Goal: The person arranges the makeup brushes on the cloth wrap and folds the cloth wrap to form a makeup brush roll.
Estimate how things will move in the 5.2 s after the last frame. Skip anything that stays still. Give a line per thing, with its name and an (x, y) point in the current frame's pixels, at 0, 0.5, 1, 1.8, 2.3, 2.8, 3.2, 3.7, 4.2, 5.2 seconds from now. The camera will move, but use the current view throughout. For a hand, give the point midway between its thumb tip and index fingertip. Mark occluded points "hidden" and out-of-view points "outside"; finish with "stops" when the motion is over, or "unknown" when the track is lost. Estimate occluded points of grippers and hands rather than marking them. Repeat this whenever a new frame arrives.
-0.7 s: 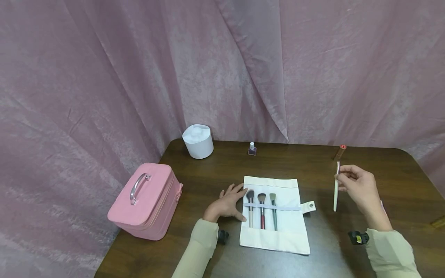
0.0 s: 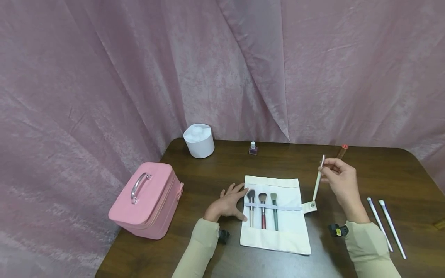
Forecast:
thin cream-handled makeup brush: (318, 178) (302, 176) (290, 183) (284, 189) (283, 197) (283, 202) (283, 206) (284, 212) stops
right hand: (317, 166) (301, 165) (290, 171) (282, 178) (280, 182) (280, 188) (279, 194) (280, 202) (281, 205) (298, 188)

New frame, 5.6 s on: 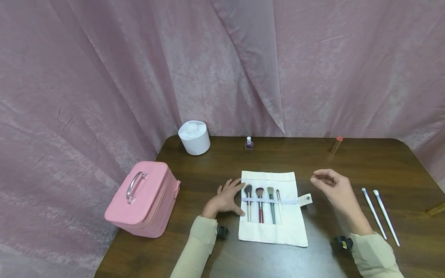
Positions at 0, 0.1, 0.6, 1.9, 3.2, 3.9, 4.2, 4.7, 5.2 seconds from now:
small pale blue makeup brush: (374, 213) (374, 213) hidden (369, 211) (316, 167) (299, 170) (292, 176) (286, 182) (287, 191)
right hand: (309, 176) (313, 176) (337, 178) (361, 194) (315, 157) (298, 161) (291, 166) (283, 170) (283, 178)

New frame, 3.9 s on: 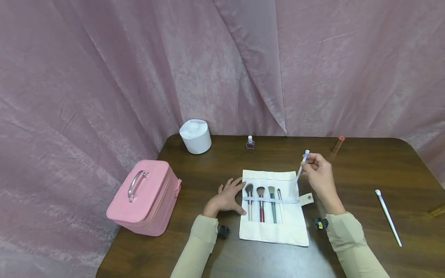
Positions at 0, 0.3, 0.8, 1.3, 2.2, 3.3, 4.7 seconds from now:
small pale blue makeup brush: (300, 170) (293, 175) (287, 181) (288, 190) (288, 199) (289, 210) (288, 209)
right hand: (299, 160) (292, 165) (284, 170) (284, 178) (284, 183) (284, 198) (341, 181)

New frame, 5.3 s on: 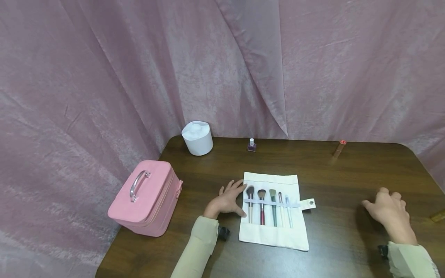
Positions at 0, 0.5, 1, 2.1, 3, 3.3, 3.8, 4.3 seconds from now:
long pale blue makeup brush with white bristles: hidden hidden hidden (341, 185) (311, 176) (304, 178) (298, 183) (296, 194)

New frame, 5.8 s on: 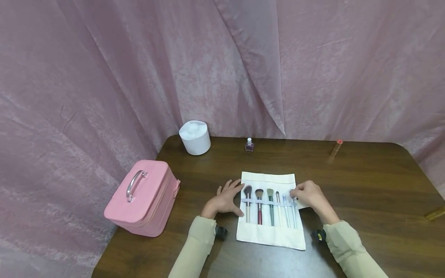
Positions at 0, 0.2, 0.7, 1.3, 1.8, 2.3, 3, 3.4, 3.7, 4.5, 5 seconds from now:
white cloth brush wrap: (270, 210) (270, 210) (270, 210) (270, 210) (270, 210) (271, 210) (272, 207) (274, 205) (274, 202) stops
thin cream-handled makeup brush: (279, 208) (279, 208) (279, 208) (279, 208) (279, 209) (280, 209) (280, 207) (281, 201) (280, 197) (275, 194) (274, 193)
small pale blue makeup brush: (286, 211) (286, 211) (286, 211) (286, 211) (287, 211) (287, 211) (287, 208) (288, 200) (287, 194) (276, 188) (276, 186)
long pale blue makeup brush with white bristles: (293, 210) (294, 211) (293, 212) (294, 213) (293, 213) (293, 212) (293, 208) (293, 198) (291, 191) (277, 184) (276, 182)
left hand: (242, 198) (243, 198) (243, 198) (245, 184) (266, 175) (272, 177) (265, 183) (259, 185) (252, 186) (243, 209) (246, 220)
right hand: (289, 194) (289, 196) (290, 200) (289, 190) (268, 205) (248, 233) (254, 237) (265, 235) (273, 236) (292, 229) (296, 219)

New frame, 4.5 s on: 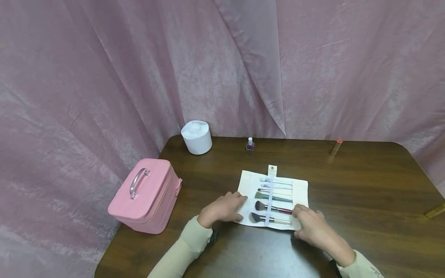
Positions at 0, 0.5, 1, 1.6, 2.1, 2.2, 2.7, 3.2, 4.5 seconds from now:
white cloth brush wrap: (271, 200) (272, 199) (272, 197) (273, 194) (273, 192) stops
left hand: (243, 207) (246, 217) (248, 216) (249, 209) (246, 198) (246, 196) (247, 187) (248, 187) (264, 201)
right hand: (292, 226) (296, 217) (292, 212) (293, 204) (294, 198) (293, 196) (293, 189) (293, 187) (281, 193)

